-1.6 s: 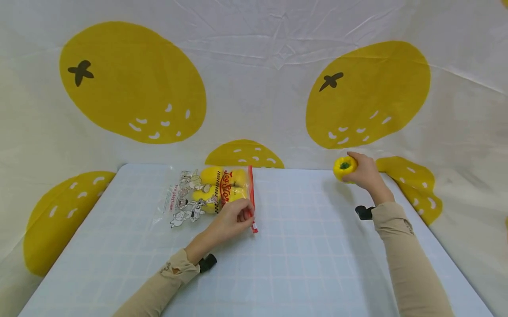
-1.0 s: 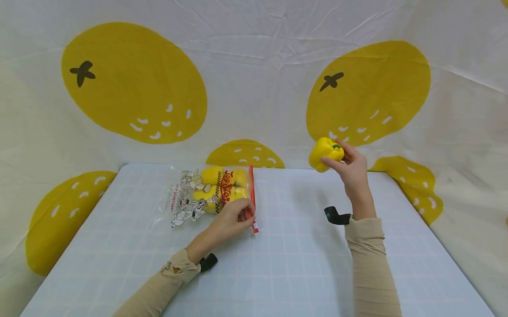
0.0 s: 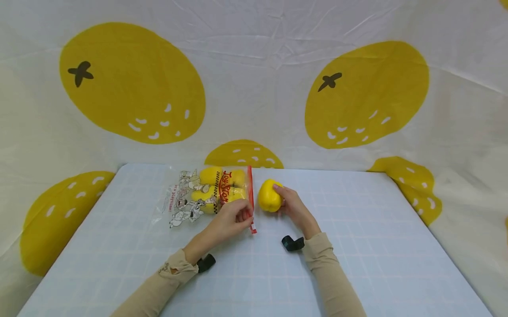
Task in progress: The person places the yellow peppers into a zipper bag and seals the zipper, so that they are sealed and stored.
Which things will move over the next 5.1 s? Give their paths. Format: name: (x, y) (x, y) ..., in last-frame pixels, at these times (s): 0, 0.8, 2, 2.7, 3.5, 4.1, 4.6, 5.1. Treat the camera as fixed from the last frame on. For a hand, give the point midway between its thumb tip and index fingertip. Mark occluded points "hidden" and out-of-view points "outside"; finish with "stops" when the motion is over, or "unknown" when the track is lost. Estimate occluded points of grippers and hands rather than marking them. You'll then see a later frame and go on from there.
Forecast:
yellow bell pepper: (270, 196) (253, 203) (233, 207) stops
left hand: (251, 220) (252, 221) (252, 221) (252, 222) (242, 249) (246, 236) stops
right hand: (272, 188) (255, 201) (255, 206) (255, 204) (253, 230) (251, 234) stops

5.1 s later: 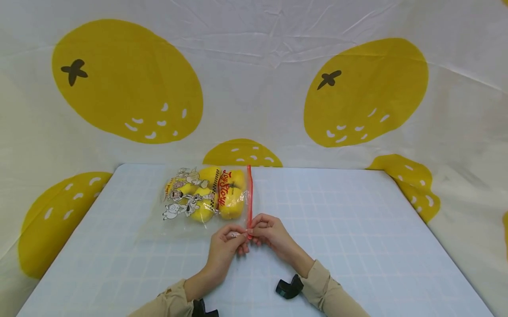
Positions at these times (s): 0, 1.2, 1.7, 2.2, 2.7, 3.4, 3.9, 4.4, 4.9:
right hand: (249, 232) (246, 230) (246, 236) (244, 236) (244, 232) (245, 229) (244, 231) (244, 228) (244, 219)

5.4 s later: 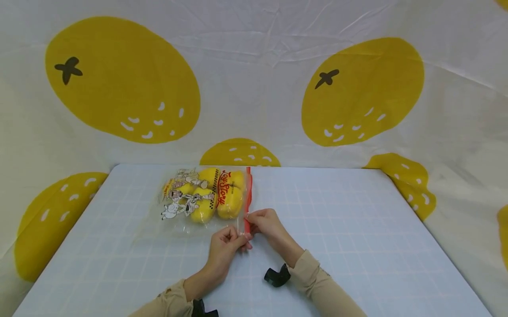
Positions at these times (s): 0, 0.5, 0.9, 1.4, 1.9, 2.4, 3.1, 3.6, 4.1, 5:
yellow bell pepper: (229, 206) (229, 206) (229, 206) (229, 206) (229, 206) (229, 206) (229, 206) (229, 206) (229, 206) (255, 207)
clear printed zipper bag with red seal: (201, 199) (203, 198) (202, 199) (202, 200) (202, 201) (202, 201) (201, 201) (202, 202) (202, 202) (229, 202)
left hand: (241, 240) (241, 243) (238, 245) (238, 245) (239, 245) (241, 244) (241, 244) (231, 250) unknown
right hand: (243, 221) (246, 202) (245, 190) (245, 177) (244, 168) (246, 180) (257, 193) (250, 205) (249, 205) (275, 207)

